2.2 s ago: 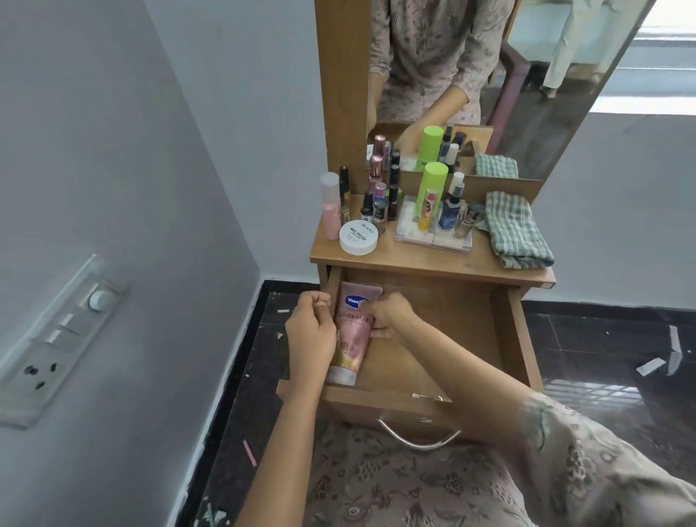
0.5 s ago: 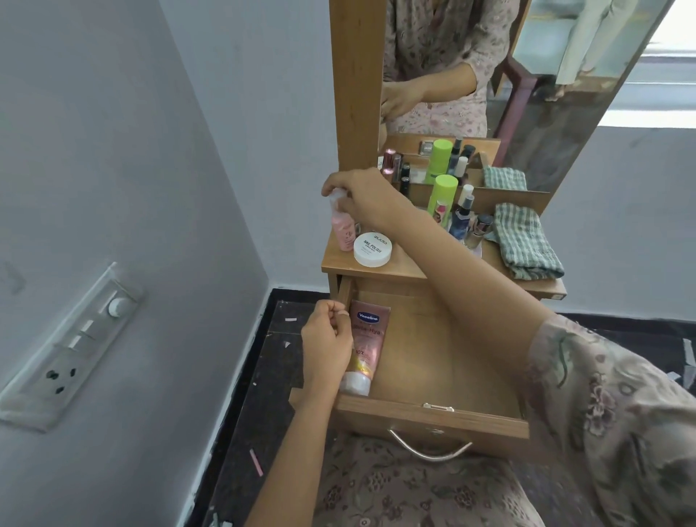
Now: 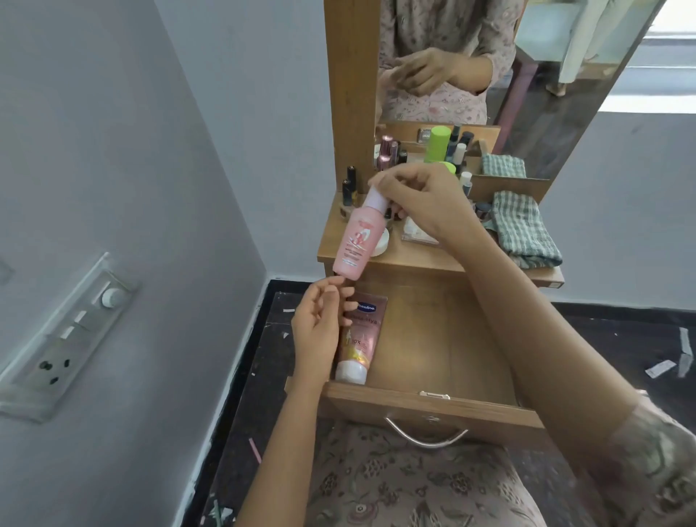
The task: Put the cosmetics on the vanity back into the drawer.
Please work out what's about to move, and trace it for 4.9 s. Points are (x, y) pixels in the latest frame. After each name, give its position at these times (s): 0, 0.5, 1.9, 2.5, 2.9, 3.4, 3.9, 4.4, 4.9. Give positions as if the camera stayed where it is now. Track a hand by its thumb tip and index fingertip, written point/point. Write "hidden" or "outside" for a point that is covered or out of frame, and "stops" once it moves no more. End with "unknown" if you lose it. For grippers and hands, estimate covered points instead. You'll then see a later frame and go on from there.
pink Vaseline tube: (360, 340) (360, 340) (365, 328) stops
pink bottle with lilac cap: (361, 236) (388, 272) (383, 285) (381, 284) stops
left hand: (334, 288)/(345, 281) (384, 308)/(386, 299) (380, 329)/(372, 309) stops
right hand: (379, 177)/(368, 187) (394, 214)/(386, 215) (386, 286)/(384, 271) (384, 289)/(385, 275) (395, 289)/(406, 280) (394, 288)/(400, 291) (393, 290)/(411, 292) (395, 286)/(407, 289) (403, 288)/(413, 291)

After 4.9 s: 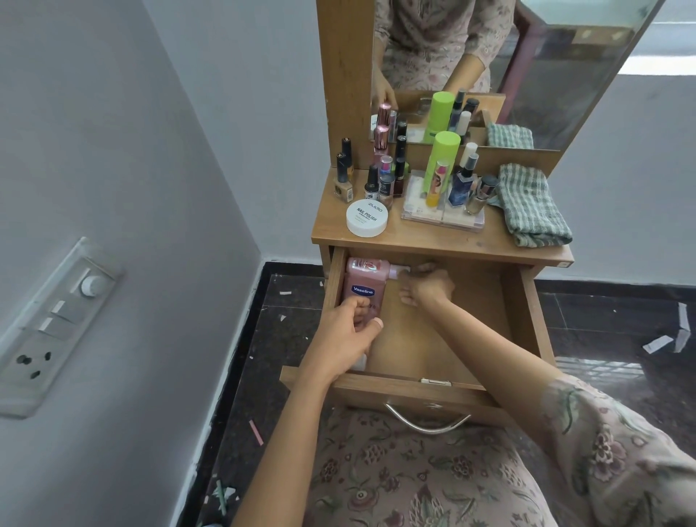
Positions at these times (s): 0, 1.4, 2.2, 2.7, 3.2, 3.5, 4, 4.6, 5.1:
round white jar: (367, 217) (386, 259) (429, 281) stops
pale pink nail polish with dark cap: (386, 190) (386, 190) (386, 190) (386, 190) (386, 190) (386, 194) (403, 200) (463, 279) (461, 269)
left hand: (380, 318)/(370, 294) (363, 306)/(365, 293) (367, 307)/(366, 296) (367, 308)/(367, 296) (367, 308)/(368, 297) (368, 306)/(369, 297) (369, 309)/(371, 299) (379, 278)/(378, 265) (371, 253)/(366, 240)
right hand: (402, 270)/(413, 272) (386, 275)/(400, 244) (427, 296)/(437, 270) (426, 300)/(438, 268) (423, 197)/(420, 177) (383, 179)/(393, 160) (404, 194)/(409, 183) (469, 281)/(461, 279) (458, 266)/(458, 268)

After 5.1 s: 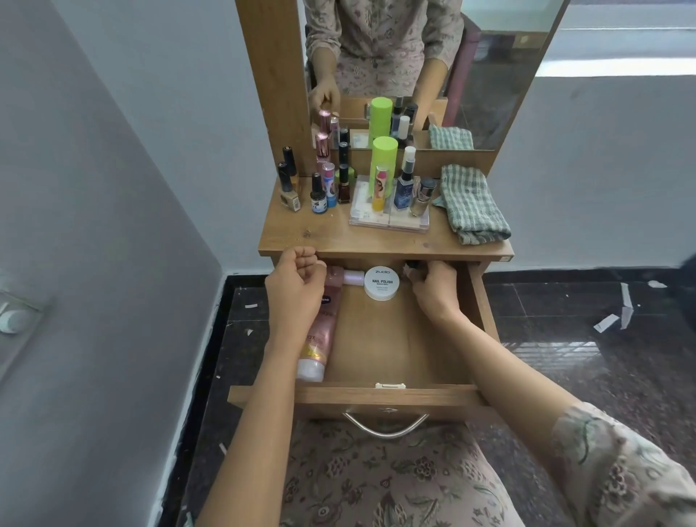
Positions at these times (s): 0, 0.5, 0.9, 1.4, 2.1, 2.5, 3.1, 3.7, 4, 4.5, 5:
beige nail polish with black cap: (288, 191) (288, 190) (290, 189) (366, 239) (432, 287) (426, 274) stops
orange nail polish with black cap: (291, 171) (291, 171) (291, 171) (291, 171) (291, 171) (291, 171) (291, 171) (287, 172) (288, 188) (413, 266) (441, 302)
left hand: (318, 261)/(313, 249) (287, 198)/(273, 177) (293, 182)/(282, 181) (368, 225)/(361, 228) (407, 279)/(406, 280) (367, 260)/(369, 259) (294, 202)/(283, 190) (294, 163)/(288, 157) (280, 174)/(293, 170) (408, 253)/(415, 246) (413, 292)/(408, 294)
right hand: (410, 267)/(411, 268) (405, 274)/(410, 275) (409, 286)/(416, 285) (396, 260)/(391, 242) (427, 288)/(438, 275) (436, 276)/(430, 275) (447, 276)/(439, 269) (440, 300)/(449, 283) (425, 273)/(423, 264) (411, 283)/(411, 265) (433, 306)/(448, 302)

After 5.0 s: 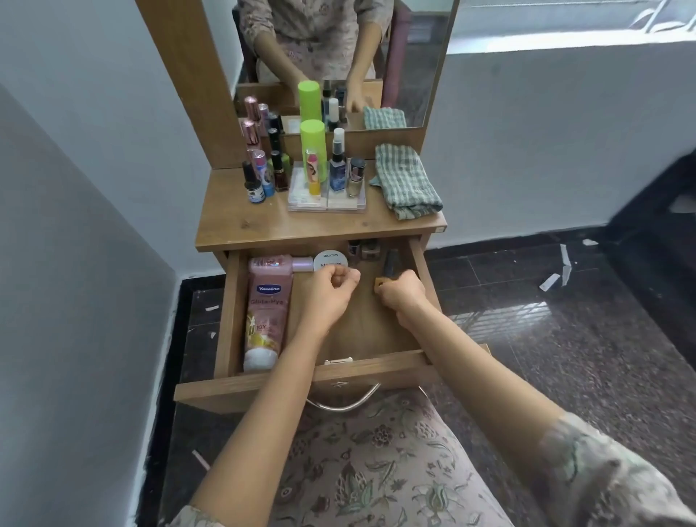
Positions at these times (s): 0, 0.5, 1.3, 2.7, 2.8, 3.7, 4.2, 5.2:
orange nail polish with black cap: (385, 277) (383, 260) (386, 249) stops
pink perfume bottle with metallic cap: (252, 145) (252, 145) (252, 145) (252, 145) (252, 145) (252, 144) (251, 144) (299, 259)
left hand: (357, 271)/(354, 273) (346, 272)/(341, 278) (348, 273)/(342, 277) (341, 271)/(338, 274) (333, 269)/(332, 272) (270, 259)/(274, 260) (268, 262)/(273, 261) (270, 249)/(296, 260)
right hand: (380, 283)/(395, 277) (390, 268)/(389, 254) (379, 293)/(385, 286) (366, 276)/(369, 272) (348, 258)/(342, 259) (251, 116)/(238, 112) (255, 127)/(246, 128) (288, 226)/(305, 229)

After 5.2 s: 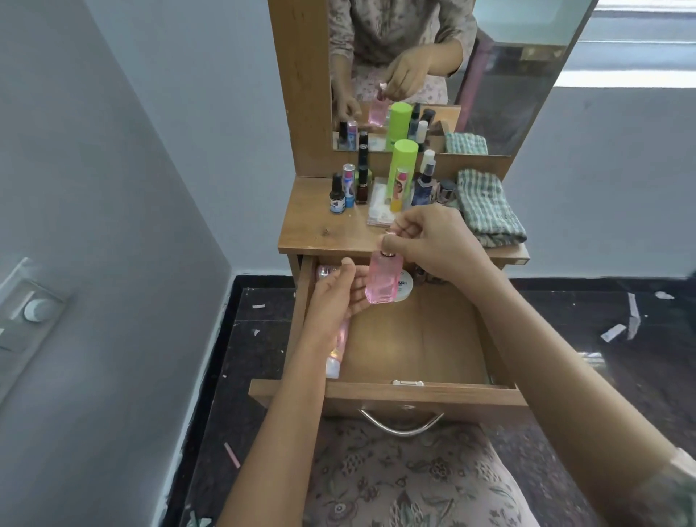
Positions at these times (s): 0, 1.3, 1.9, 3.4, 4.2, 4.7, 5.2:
pink perfume bottle with metallic cap: (384, 274) (368, 283) stops
black nail polish with blue-white label: (337, 197) (337, 197) (337, 197) (325, 191) (385, 260) (425, 313) (440, 299)
left hand: (352, 260)/(375, 274) (336, 278)/(341, 279) (336, 278)/(340, 278) (342, 276)/(348, 276) (371, 262)/(392, 266) (369, 277)/(385, 293) (365, 277)/(379, 291)
right hand: (378, 240)/(394, 245) (367, 287)/(374, 266) (373, 288)/(375, 269) (345, 169)/(335, 168) (390, 241)/(389, 228) (428, 301)/(429, 289) (443, 289)/(451, 281)

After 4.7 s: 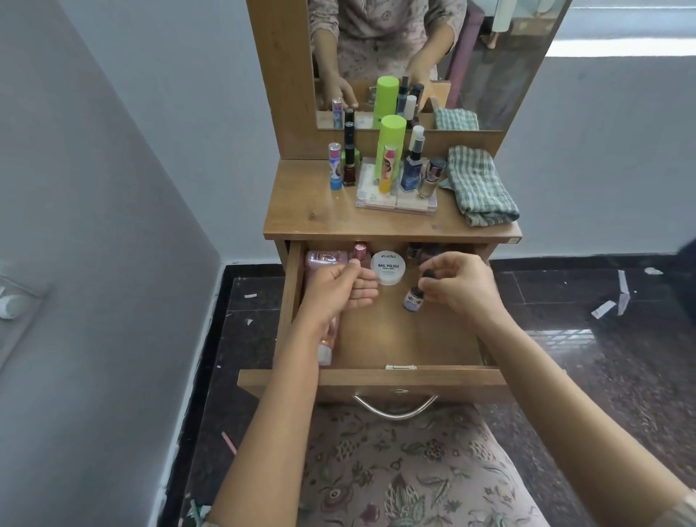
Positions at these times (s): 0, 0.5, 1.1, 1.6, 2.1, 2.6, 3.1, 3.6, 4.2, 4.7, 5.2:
black nail polish with blue-white label: (416, 296) (432, 281) (372, 308) (358, 305) (376, 320) (440, 314) (466, 327) (469, 327) stops
gold nail polish with dark cap: (431, 178) (431, 178) (431, 178) (431, 178) (431, 178) (431, 178) (431, 178) (431, 178) (429, 180) (447, 255) hidden
left hand: (358, 261)/(376, 276) (355, 261)/(370, 274) (312, 242)/(334, 253) (307, 242)/(328, 251) (311, 242)/(332, 252) (315, 244)/(333, 253) (317, 245)/(335, 254) (320, 245)/(336, 254) (331, 246)/(344, 258) (338, 246)/(348, 258) (339, 250)/(349, 260)
right hand: (420, 283)/(420, 272) (435, 270)/(443, 263) (375, 306)/(372, 292) (355, 300)/(358, 289) (377, 318)/(382, 306) (439, 306)/(443, 298) (468, 317)/(468, 307) (468, 314)/(471, 288) (430, 167)/(430, 151) (447, 231)/(453, 238) (471, 270)/(457, 268)

